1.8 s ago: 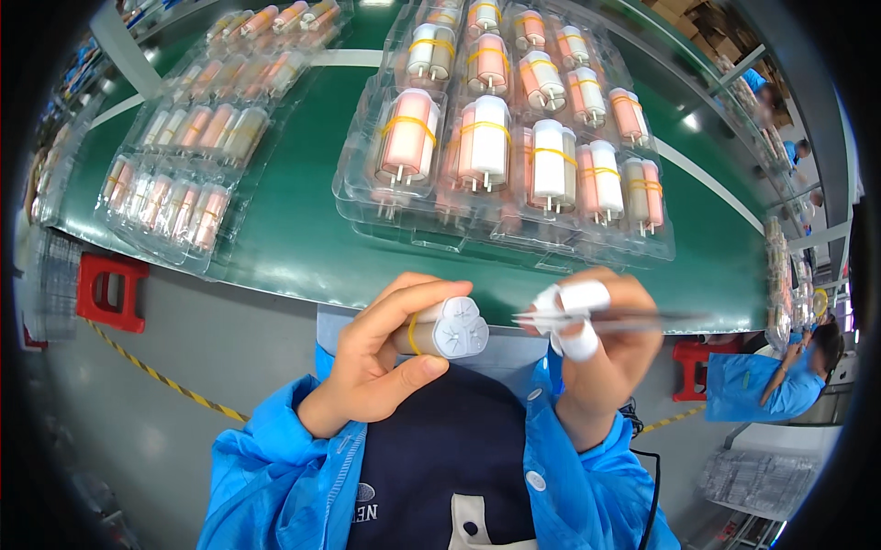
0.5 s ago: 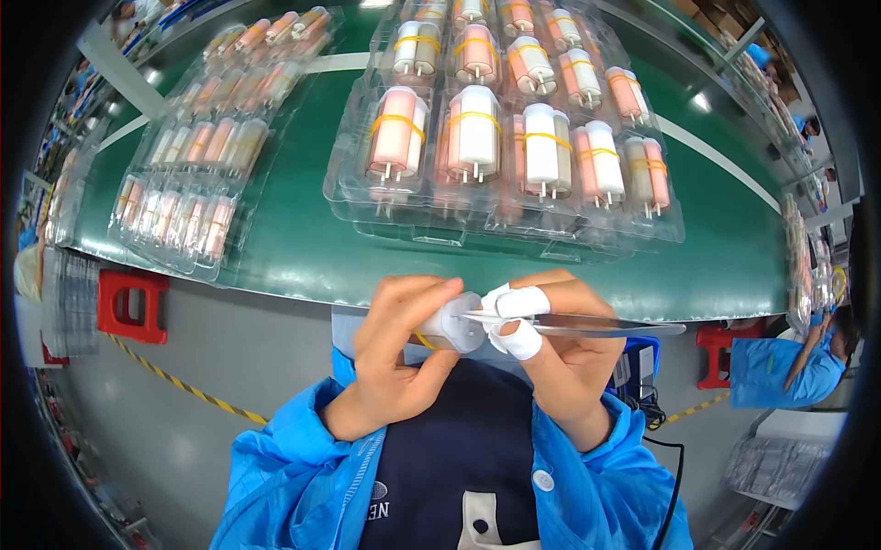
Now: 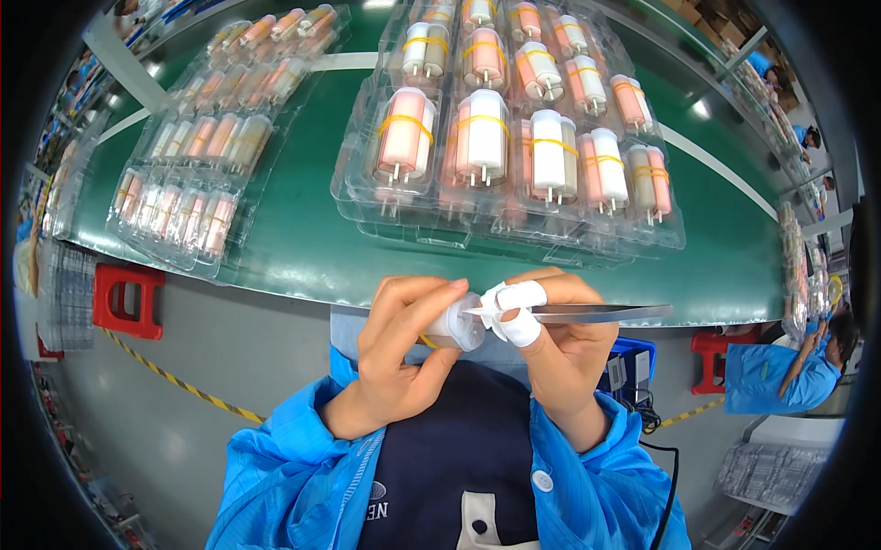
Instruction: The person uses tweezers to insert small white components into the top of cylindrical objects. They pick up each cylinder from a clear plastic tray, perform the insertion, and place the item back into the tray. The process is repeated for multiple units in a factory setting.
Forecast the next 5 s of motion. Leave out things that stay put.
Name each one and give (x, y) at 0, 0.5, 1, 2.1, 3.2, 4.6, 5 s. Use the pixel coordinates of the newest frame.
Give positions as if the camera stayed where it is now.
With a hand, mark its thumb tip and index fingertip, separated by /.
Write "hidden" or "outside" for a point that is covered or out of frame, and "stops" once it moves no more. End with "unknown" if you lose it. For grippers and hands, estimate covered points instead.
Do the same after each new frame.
metal tweezers: (571, 313) (576, 300) (587, 289) (582, 319) (576, 289) (590, 334) (585, 326)
right hand: (502, 321)/(506, 297) (498, 314)/(498, 302) (532, 313)/(537, 280) (513, 324)/(520, 299) (511, 313)/(506, 303) (524, 333)/(531, 307) (511, 328)/(517, 307)

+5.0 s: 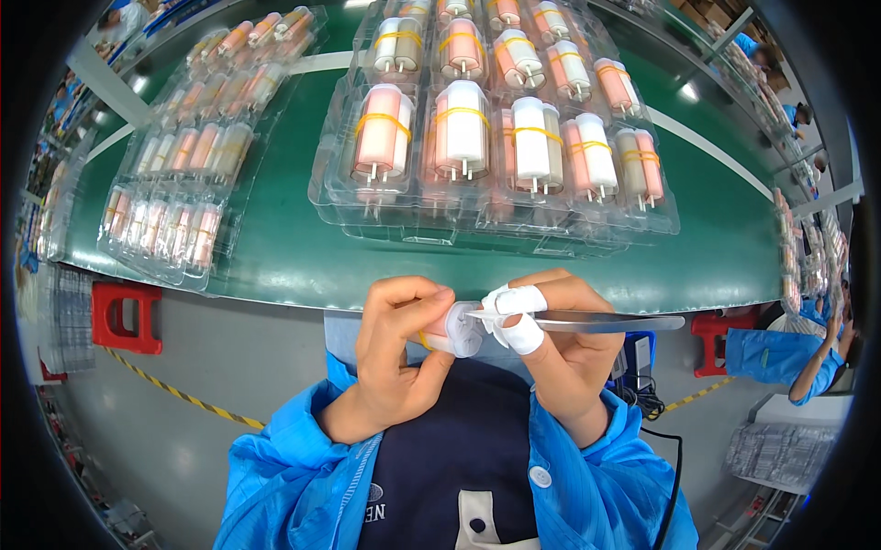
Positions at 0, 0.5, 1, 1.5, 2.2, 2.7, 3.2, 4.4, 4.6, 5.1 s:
metal tweezers: (578, 320) (577, 320) (595, 356) (609, 505) (606, 535) (599, 412) (570, 354) (563, 344) (565, 337) (565, 300)
rubber-banded cylinder bundle: (452, 329) (452, 329) (448, 368) (421, 486) (420, 512) (442, 392) (440, 358) (437, 351) (440, 348) (453, 354)
left hand: (450, 336)/(445, 295) (449, 331)/(447, 294) (443, 363)/(455, 348) (451, 499)/(424, 468) (470, 510)/(412, 506) (465, 397)/(425, 373) (454, 364)/(423, 331) (453, 360)/(426, 324) (448, 353)/(428, 321) (447, 354)/(467, 334)
right hand: (502, 325)/(507, 303) (504, 324)/(509, 302) (497, 373)/(496, 359) (526, 519)/(540, 484) (527, 546)/(542, 521) (506, 418)/(518, 394) (489, 363)/(496, 334) (485, 351)/(491, 329) (486, 347)/(491, 325) (506, 339)/(486, 322)

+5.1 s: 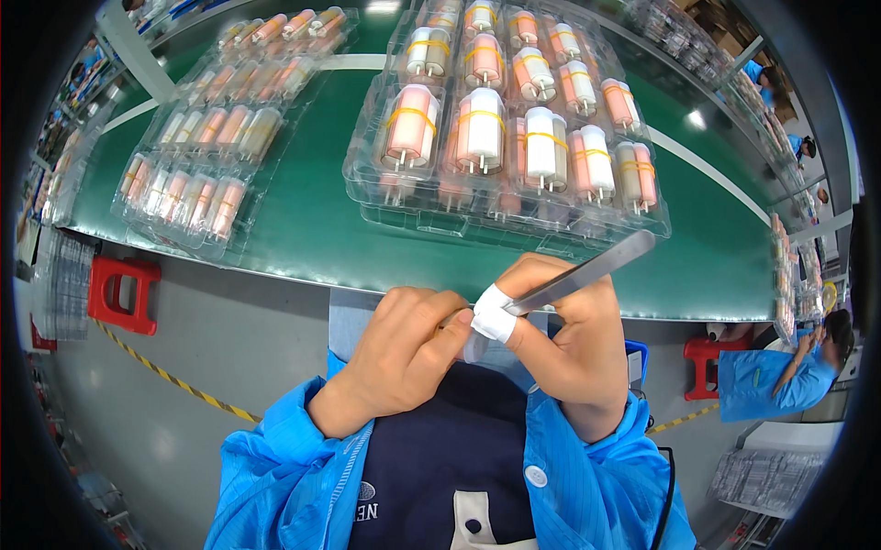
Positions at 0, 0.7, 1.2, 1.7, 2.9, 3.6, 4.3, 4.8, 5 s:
metal tweezers: (564, 283) (558, 296) (570, 296) (559, 313) (556, 300) (554, 287) (569, 287) (560, 314) (559, 323)
rubber-banded cylinder bundle: (457, 337) (433, 310) (444, 319) (447, 313) (447, 308) (446, 310) (436, 303) stops
left hand: (450, 340)/(472, 315) (464, 337)/(438, 269) (457, 339)/(448, 279) (450, 319)/(445, 276) (440, 323)/(451, 272) (442, 326)/(456, 283) (454, 340)/(446, 265) (431, 325)/(453, 244) (432, 328)/(450, 238)
right hand: (509, 318)/(493, 299) (501, 313)/(519, 281) (513, 308)/(523, 279) (485, 316)/(496, 288) (484, 306)/(491, 285) (477, 308)/(479, 293) (503, 303)/(513, 274) (488, 333)/(500, 297) (482, 342)/(496, 306)

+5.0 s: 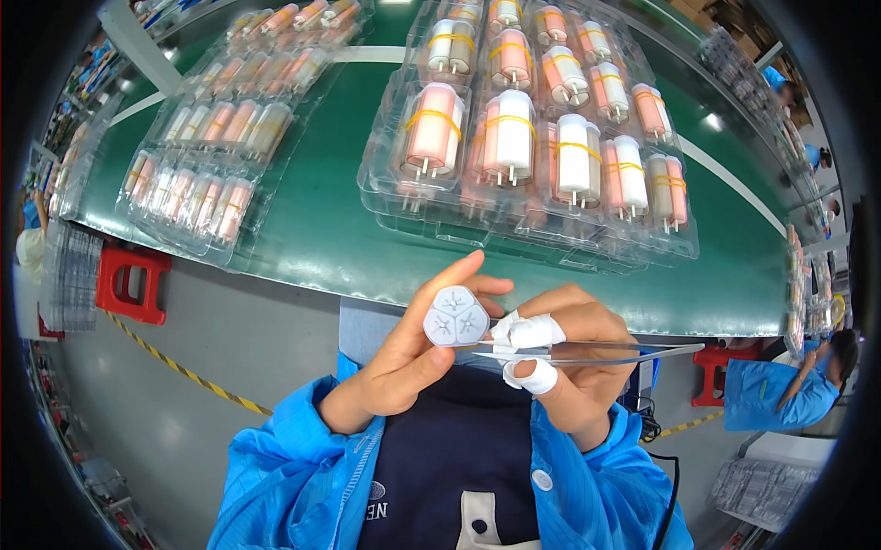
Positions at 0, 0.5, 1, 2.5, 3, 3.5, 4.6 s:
metal tweezers: (585, 353) (573, 361) (566, 379) (572, 350) (575, 342) (581, 356) (604, 315)
rubber-banded cylinder bundle: (456, 318) (457, 321) (446, 341) (464, 341) stops
left hand: (452, 352)/(472, 251) (463, 359)/(474, 258) (470, 351)/(462, 318) (468, 364)/(488, 293) (468, 362)/(485, 299) (470, 346)/(472, 292) (477, 352)/(477, 292)
right hand: (504, 369)/(520, 333) (492, 381)/(509, 347) (479, 398)/(496, 360) (494, 349)/(501, 324) (495, 348)/(500, 328) (500, 356)/(519, 327) (537, 327)/(546, 302)

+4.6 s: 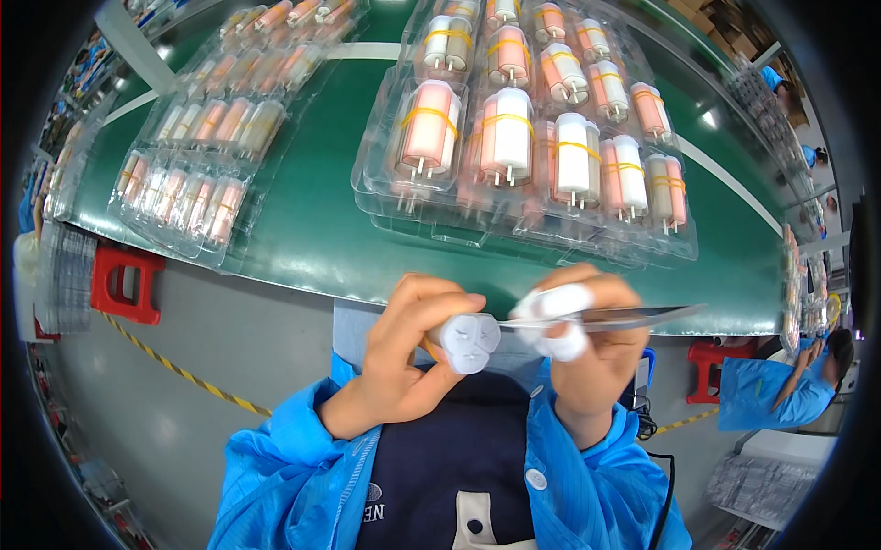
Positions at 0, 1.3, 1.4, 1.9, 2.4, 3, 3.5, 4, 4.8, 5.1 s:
metal tweezers: (603, 319) (588, 327) (585, 325) (591, 323) (715, 334) (696, 305) (696, 303) (693, 296) (687, 282) (698, 288)
rubber-banded cylinder bundle: (461, 341) (445, 322) (443, 323) (463, 339) (380, 296) hidden hidden (625, 52) stops
rubber-banded cylinder bundle: (460, 7) (460, 7) (460, 7) (460, 7) (460, 7) (460, 7) (460, 7) (460, 7) outside (486, 199)
left hand: (473, 355)/(473, 295) (479, 364)/(460, 288) (479, 365)/(455, 288) (472, 354)/(466, 291) (409, 319)/(385, 206) (626, 50)/(608, 14) (631, 79)/(625, 59) outside outside (535, 274)/(552, 129)
right hand: (535, 331)/(545, 306) (523, 335)/(537, 308) (522, 335)/(537, 307) (523, 331)/(538, 304) (687, 309)/(695, 293) (684, 283)/(681, 278) (682, 281)/(680, 273) (682, 276)/(689, 273) (671, 264)/(671, 252) (686, 266)/(685, 252)

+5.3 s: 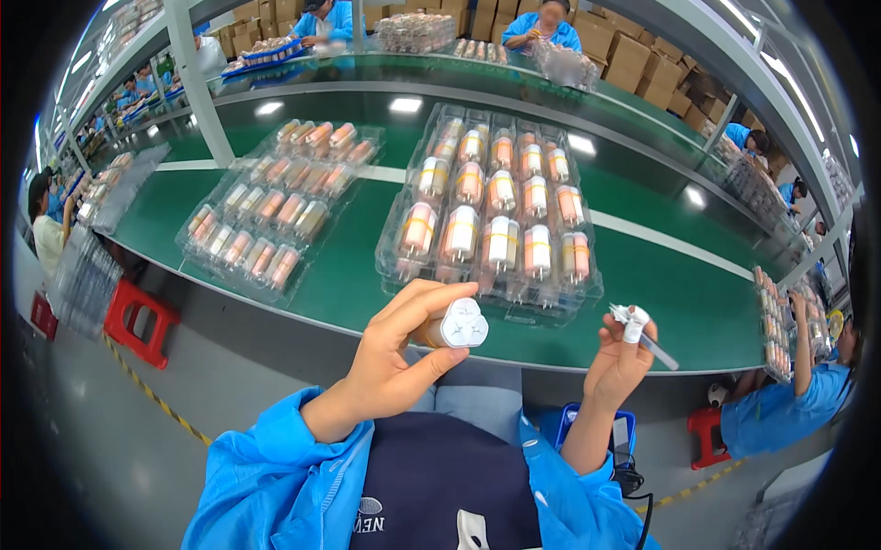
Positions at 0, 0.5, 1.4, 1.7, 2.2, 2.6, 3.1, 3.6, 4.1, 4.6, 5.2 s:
metal tweezers: (647, 340) (581, 346) (556, 316) (556, 304) (559, 290) (549, 290) (545, 289) (544, 289) (546, 277) (551, 285) (551, 283)
rubber-banded cylinder bundle: (453, 324) (447, 338) (442, 314) (440, 306) (464, 322) (466, 319) (465, 322) (464, 320) (465, 327) stops
left hand: (462, 354)/(470, 288) (462, 360)/(482, 297) (470, 329)/(473, 282) (466, 317)/(467, 273) (467, 319)/(478, 265) (470, 319)/(479, 262) (467, 321)/(473, 268) (467, 318)/(474, 265) (463, 328)/(477, 276) (460, 328)/(473, 275) (463, 321)/(473, 274)
right hand: (633, 323)/(634, 310) (509, 352)/(519, 316) (503, 322)/(507, 293) (502, 306)/(506, 280) (505, 301)/(514, 270) (497, 298)/(505, 271) (497, 296)/(504, 274) (493, 293)/(498, 275) (492, 295)/(490, 277) (496, 294)/(503, 269) (493, 288)/(491, 269)

